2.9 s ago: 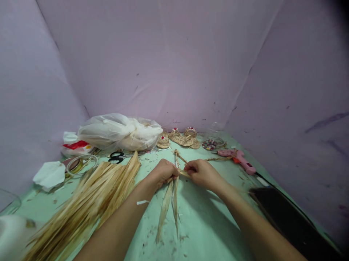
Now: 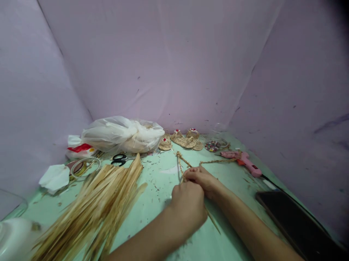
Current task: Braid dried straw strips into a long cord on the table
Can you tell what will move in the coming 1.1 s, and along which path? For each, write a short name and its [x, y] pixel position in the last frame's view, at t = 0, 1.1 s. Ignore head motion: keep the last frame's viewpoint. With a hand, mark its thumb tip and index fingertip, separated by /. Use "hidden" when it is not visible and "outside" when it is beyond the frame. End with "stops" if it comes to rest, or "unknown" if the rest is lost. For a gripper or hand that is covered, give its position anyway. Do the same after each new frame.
left hand: [197, 202]/[199, 197] [180, 179]/[180, 179]

